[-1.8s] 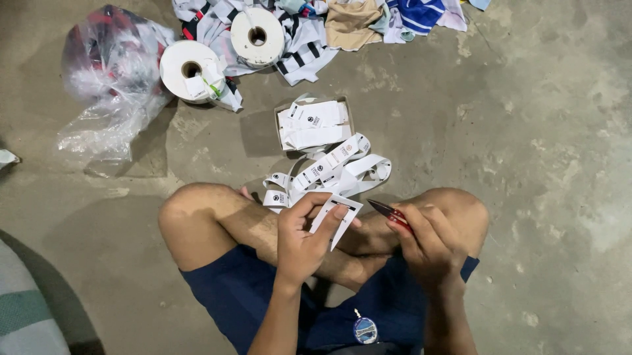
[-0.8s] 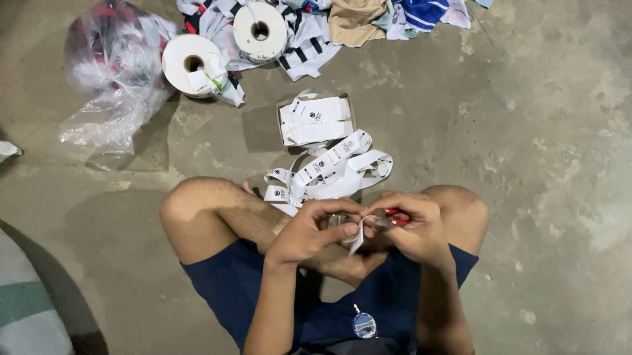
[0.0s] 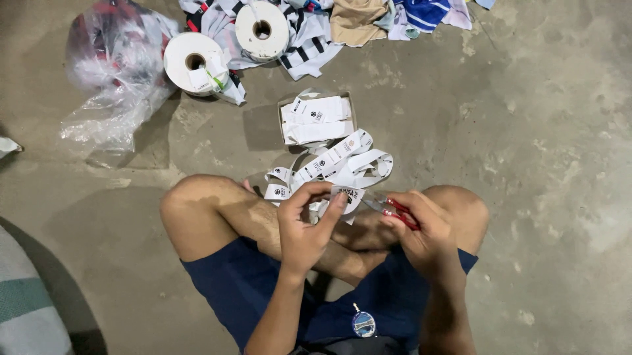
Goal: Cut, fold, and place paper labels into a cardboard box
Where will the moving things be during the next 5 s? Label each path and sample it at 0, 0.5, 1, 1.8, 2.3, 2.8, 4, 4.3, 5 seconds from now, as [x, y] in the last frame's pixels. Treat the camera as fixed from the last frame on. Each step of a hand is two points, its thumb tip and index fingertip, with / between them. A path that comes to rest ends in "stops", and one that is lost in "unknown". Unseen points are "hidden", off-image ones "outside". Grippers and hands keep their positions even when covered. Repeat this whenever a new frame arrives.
red thread snips: [393, 211] [392, 206] [391, 206] [392, 208] [388, 206] [387, 202] [389, 210] [388, 211] [392, 182]
white printed label: [345, 200] [349, 203] [348, 203] [346, 200] [349, 204] [357, 209] [358, 222] [358, 221] [359, 202]
left hand: [345, 196]/[340, 190] [346, 197]/[344, 190] [341, 196]/[340, 188] [338, 191]/[343, 188] [345, 194]/[347, 194] [354, 199]/[357, 203] [361, 211]/[362, 219] [360, 211]/[361, 219] [353, 192]/[350, 210]
right hand: [378, 212]/[381, 199] [378, 210]/[387, 188] [381, 206]/[395, 183] [380, 213]/[392, 192] [375, 211]/[384, 190] [376, 205]/[382, 185] [380, 217]/[384, 195] [377, 215]/[381, 199] [375, 184]/[369, 178]

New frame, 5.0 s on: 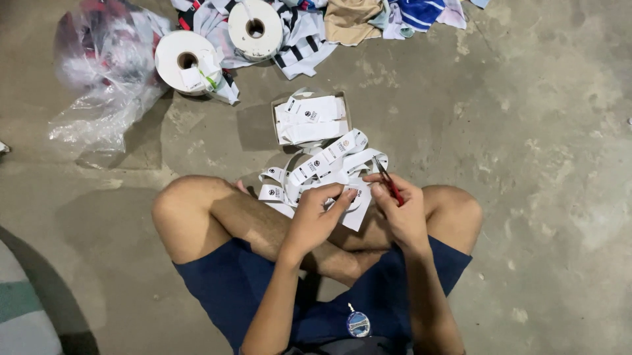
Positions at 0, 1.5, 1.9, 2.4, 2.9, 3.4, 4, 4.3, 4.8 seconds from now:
red thread snips: [389, 183] [366, 179] [372, 177] [395, 176] [391, 174] [382, 180] [378, 183] [387, 182] [387, 179]
long white label strip: [326, 165] [318, 166] [324, 170] [327, 171] [327, 172] [328, 173] [334, 185] [334, 179] [334, 176]
white printed label: [357, 203] [317, 118] stops
white printed label: hidden hidden hidden hidden hidden [348, 170] [342, 154] [356, 169] [355, 170]
left hand: [350, 193]/[348, 211] [336, 176]/[333, 180] [348, 174]/[345, 168] [351, 183]/[347, 177] [344, 180]/[348, 183] [349, 178]/[354, 179] [330, 157]/[332, 149] [346, 181]/[344, 154] [349, 182]/[350, 161]
right hand: [372, 186]/[367, 179] [346, 183]/[344, 187] [346, 183]/[363, 191] [377, 168]/[376, 180] [378, 174]/[379, 184] [355, 182]/[374, 189] [348, 186]/[371, 195] [359, 177]/[377, 190] [358, 176]/[377, 193]

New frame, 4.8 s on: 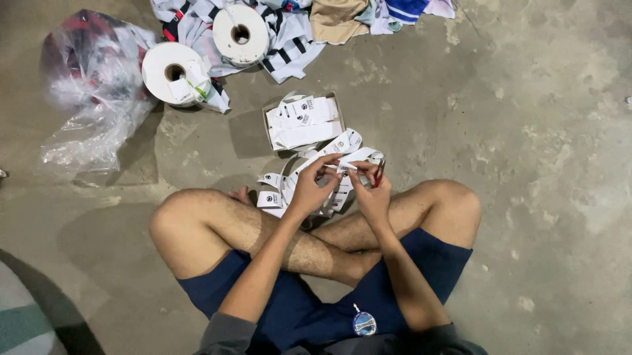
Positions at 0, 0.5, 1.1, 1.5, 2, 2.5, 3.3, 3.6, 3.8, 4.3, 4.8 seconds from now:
red thread snips: [379, 173] [384, 173] [436, 162] [458, 213] [455, 217] [456, 217] [452, 218] [442, 210] [441, 211] [445, 209] [448, 213]
long white label strip: [324, 173] [324, 172] [301, 191] [321, 176] [322, 169] [323, 166] [329, 166] stops
white printed label: [347, 166] [347, 172] [373, 149] [384, 195] [376, 203] [378, 201] [377, 209] [371, 201] [367, 200] [367, 198] [374, 190]
left hand: [341, 178]/[341, 156] [341, 173]/[341, 168] [367, 145]/[371, 141] [377, 193]/[379, 185] [370, 197]/[372, 197] [373, 200]/[372, 193] [369, 196]/[371, 194] [362, 186]/[364, 185] [363, 184]/[365, 184] [356, 182]/[362, 181] [376, 185]/[376, 180]
right hand: [350, 171]/[370, 187] [350, 171]/[373, 185] [381, 146]/[407, 173] [391, 191]/[421, 222] [389, 194]/[408, 215] [390, 194]/[409, 212] [385, 194]/[417, 228] [377, 191]/[409, 221] [375, 188]/[409, 222] [375, 187]/[413, 222] [379, 182]/[419, 223]

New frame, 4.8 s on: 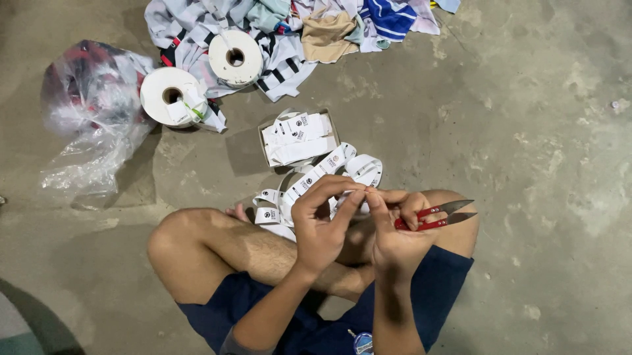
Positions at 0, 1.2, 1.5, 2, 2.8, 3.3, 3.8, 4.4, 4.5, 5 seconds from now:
red thread snips: [436, 216] [433, 204] [430, 197] [435, 200] [424, 209] [413, 206] [429, 207] [428, 204] [429, 200] [433, 172]
long white label strip: [316, 174] [314, 173] [312, 174] [313, 174] [310, 177] [311, 177] [311, 175] [313, 173] [313, 173] [327, 190]
white printed label: [362, 197] [358, 198] [355, 196] [360, 188] [361, 184] [355, 189] [359, 192] [358, 192] [358, 193] [340, 178]
left hand: [363, 192]/[363, 187] [345, 181]/[360, 186] [343, 178]/[360, 180] [359, 182]/[360, 176] [367, 190]/[365, 182] [353, 183]/[355, 171] [352, 182]/[354, 180] [357, 183]/[360, 183] [356, 183]/[360, 182] [335, 169]/[342, 165]
right hand: [368, 189]/[408, 227] [373, 185]/[406, 217] [369, 183]/[401, 211] [379, 183]/[407, 208] [363, 188]/[391, 216] [358, 184]/[386, 216] [369, 184]/[399, 217] [365, 186]/[396, 216] [366, 186]/[400, 217] [422, 173]/[404, 200]

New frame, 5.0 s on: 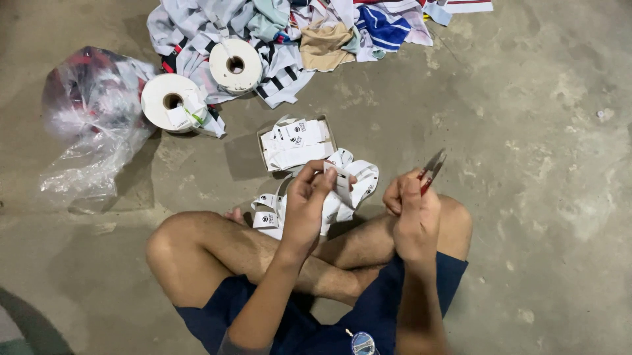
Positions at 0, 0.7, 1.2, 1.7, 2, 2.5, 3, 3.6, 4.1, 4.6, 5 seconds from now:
red thread snips: [429, 175] [365, 226] [362, 226] [382, 221] [384, 222] [385, 226] [383, 224] [391, 231] [392, 229] [391, 231] [390, 235]
long white label strip: [326, 192] [331, 178] [325, 176] [320, 176] stops
white printed label: [339, 180] [316, 197] [324, 205] [337, 203] [334, 208] [338, 213] [337, 212] [335, 215] [336, 216] [339, 219] [337, 222]
left hand: [334, 172]/[341, 169] [309, 179]/[319, 188] [309, 184]/[324, 192] [353, 207]/[349, 197] [352, 209]/[352, 204] [353, 211]/[356, 208] [349, 206]/[359, 205] [351, 210]/[352, 210] [352, 208]/[356, 208] [354, 213]/[356, 213] [354, 218]/[355, 216]
right hand: [418, 176]/[401, 202] [353, 227]/[364, 207] [354, 226]/[367, 210] [377, 218]/[389, 208] [374, 224]/[387, 206] [373, 224]/[389, 210] [375, 222]/[387, 211] [371, 224]/[394, 214] [367, 226]/[393, 216] [377, 232]/[399, 227] [379, 225]/[395, 222]

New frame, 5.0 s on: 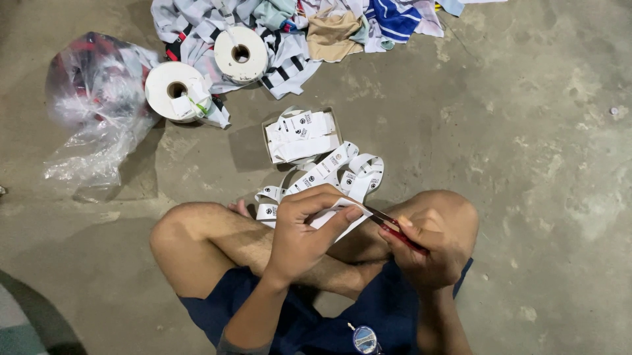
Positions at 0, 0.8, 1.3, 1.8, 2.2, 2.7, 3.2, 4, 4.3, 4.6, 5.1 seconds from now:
red thread snips: [395, 230] [395, 231] [394, 233] [426, 219] [385, 218] [402, 210] [389, 203] stops
long white label strip: [325, 172] [324, 171] [323, 172] [337, 161] stops
white printed label: [342, 216] [341, 216] [340, 216] [330, 195] [351, 199] [357, 206] [334, 188] [335, 188] [331, 189] [339, 192] [344, 203]
left hand: [360, 211]/[360, 210] [359, 209]/[358, 213] [360, 211]/[356, 215] [342, 192]/[342, 184] [359, 198]/[362, 191] [350, 211]/[367, 159] [333, 178]/[334, 175] [338, 180]/[340, 178] [333, 178]/[334, 178] [345, 185]/[344, 183] [353, 196]/[350, 191]
right hand: [384, 220]/[400, 217] [383, 228]/[395, 230] [383, 232]/[394, 224] [430, 218]/[416, 203] [346, 214]/[365, 211] [371, 214]/[375, 216] [382, 208]/[385, 181] [373, 214]/[382, 189] stops

